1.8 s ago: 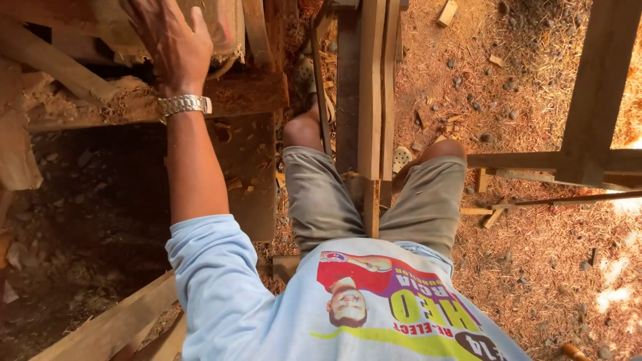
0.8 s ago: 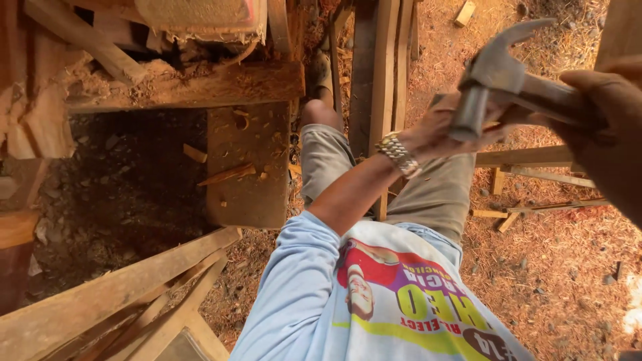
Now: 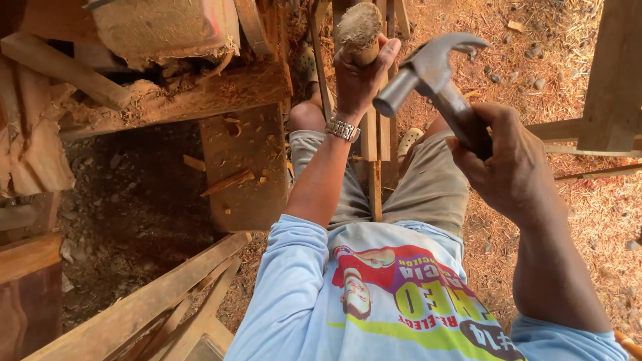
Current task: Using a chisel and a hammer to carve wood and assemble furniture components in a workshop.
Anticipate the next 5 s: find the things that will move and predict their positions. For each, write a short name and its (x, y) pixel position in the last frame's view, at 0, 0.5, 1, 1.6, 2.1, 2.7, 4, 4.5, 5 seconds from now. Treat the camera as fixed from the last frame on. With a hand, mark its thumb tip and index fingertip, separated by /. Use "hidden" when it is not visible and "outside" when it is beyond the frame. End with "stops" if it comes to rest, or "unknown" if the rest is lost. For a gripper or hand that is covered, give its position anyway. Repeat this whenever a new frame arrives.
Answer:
steel claw hammer: (446, 92) (489, 57) (446, 68) (424, 56) (423, 50) (435, 32) (419, 56) (448, 66) (464, 60)
chisel with worn wooden handle: (361, 38) (375, 26) (371, 43) (388, 54) (390, 56) (401, 46) (378, 39) (387, 93) (371, 33)
left hand: (391, 47)/(389, 43) (403, 43)/outside (392, 58)/(386, 52) (395, 76)/(388, 51) (404, 68)/(376, 40) (369, 48)/(381, 36) (400, 66)/(386, 32) (410, 79)/(392, 60) (399, 30)/(391, 26)
right hand: (453, 143)/(480, 112) (474, 112)/(512, 73) (456, 126)/(463, 71) (448, 109)/(438, 54) (454, 99)/(434, 49) (465, 92)/(445, 48) (454, 104)/(431, 63) (451, 117)/(464, 75) (460, 116)/(483, 71)

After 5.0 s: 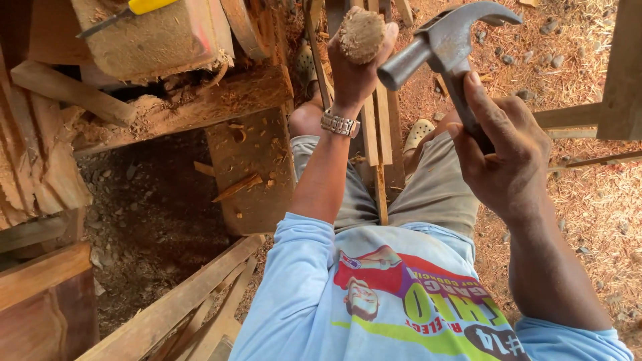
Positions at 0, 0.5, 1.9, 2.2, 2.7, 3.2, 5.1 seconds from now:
steel claw hammer: (454, 70) (471, 44) (438, 37) (419, 27) (436, 34) (440, 34) outside
chisel with worn wooden handle: (362, 38) (366, 16) (362, 14) (388, 35) (377, 1) (359, 13) outside
left hand: (390, 33)/(382, 29) (399, 43)/(366, 17) (399, 39)/(375, 15) (414, 33)/(402, 25) (396, 20)/outside (383, 35)/(367, 6) outside
right hand: (454, 126)/(473, 83) (462, 108)/(482, 55) (450, 89)/(452, 47) (450, 79)/(430, 27) (463, 82)/(440, 35) (464, 81)/(452, 37) unknown

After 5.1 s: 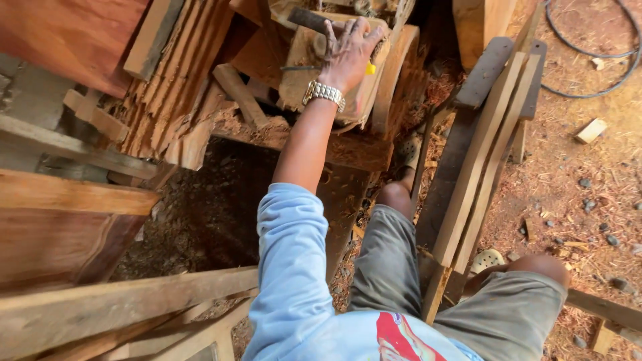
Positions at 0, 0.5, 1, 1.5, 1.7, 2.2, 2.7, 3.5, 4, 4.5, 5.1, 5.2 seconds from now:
narrow chisel with yellow handle: (367, 69) (367, 69) (361, 57) (412, 112) (452, 208) (472, 283) (460, 277) (462, 260) (467, 243) (465, 245) (467, 238) (468, 235)
left hand: (361, 49)/(383, 33) (367, 26)/(375, 19) (337, 66)/(346, 42) (374, 102)/(390, 90) (440, 202)/(459, 199) (452, 286)/(468, 268) (448, 288)/(453, 273) (453, 272)/(455, 259) (458, 252)/(465, 258) (453, 248)/(464, 259) (458, 242)/(466, 254) (456, 239)/(465, 252)

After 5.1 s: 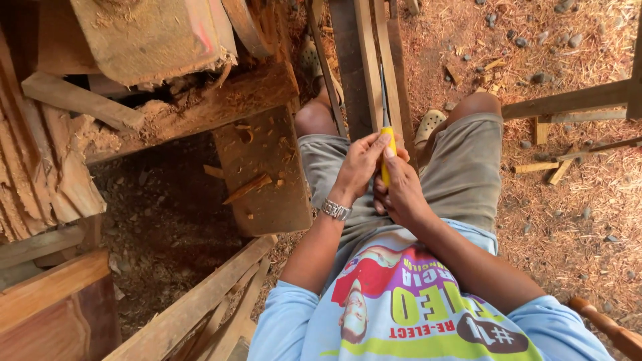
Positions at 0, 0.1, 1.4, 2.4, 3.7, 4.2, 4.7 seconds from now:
narrow chisel with yellow handle: (386, 129) (387, 126) (390, 122) (404, 157) (400, 156) (393, 142) (388, 130)
left hand: (387, 134)/(400, 139) (384, 131)/(399, 138) (399, 123)/(397, 136) (364, 122)/(367, 118) (369, 134)/(374, 130) (384, 144)/(387, 142) (384, 140)/(382, 135)
right hand: (393, 151)/(381, 173) (391, 150)/(379, 169) (404, 138)/(387, 158) (412, 183)/(397, 197) (399, 190)/(398, 184) (406, 156)/(384, 171) (400, 142)/(382, 158)

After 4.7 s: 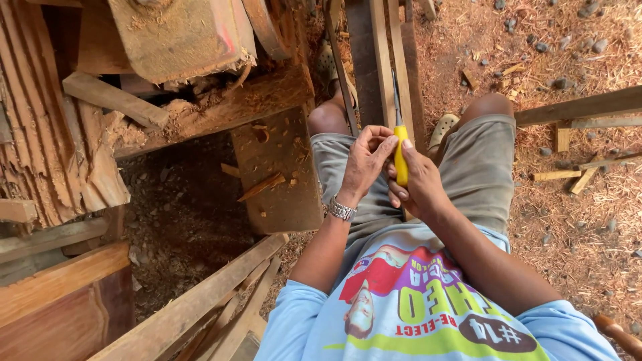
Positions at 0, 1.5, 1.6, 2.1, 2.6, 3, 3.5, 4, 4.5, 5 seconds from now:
narrow chisel with yellow handle: (399, 128) (411, 134) (410, 141) (410, 107) (418, 146) (411, 145) (407, 134) (405, 125) stops
left hand: (394, 138)/(394, 134) (400, 145)/(404, 136) (399, 146)/(403, 138) (395, 136)/(397, 125) (386, 97)/(381, 88) (383, 78)/(380, 66) (385, 82)/(380, 69) stops
right hand: (410, 140)/(392, 155) (426, 147)/(405, 173) (424, 155)/(398, 170) (420, 134)/(399, 147) (432, 163)/(408, 171) (420, 164)/(397, 172) (416, 150)/(394, 162) (413, 139)/(390, 153) (411, 141)/(391, 153) (402, 142)/(394, 154)

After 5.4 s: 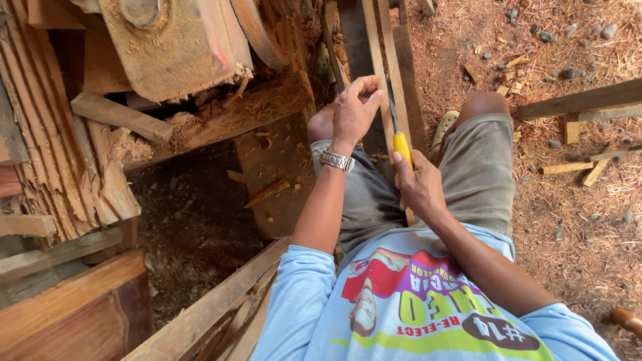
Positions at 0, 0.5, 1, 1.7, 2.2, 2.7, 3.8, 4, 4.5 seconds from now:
narrow chisel with yellow handle: (398, 134) (398, 131) (397, 124) (416, 135) (419, 139) (414, 144) (406, 144) (400, 145) (397, 129)
left hand: (382, 92)/(377, 79) (382, 89)/(379, 78) (381, 77)/(379, 66) (392, 82)/(381, 79) (381, 72)/(378, 80) (385, 74)/(379, 65) (360, 84)/(363, 86) (385, 133)/(387, 137) (400, 130)/(403, 131)
right hand: (396, 155)/(395, 164) (405, 146)/(390, 154) (404, 140)/(389, 149) (420, 160)/(408, 164) (424, 163)/(410, 167) (414, 168)/(416, 167) (406, 178)/(416, 148) (397, 180)/(408, 145) (394, 159)/(401, 130)

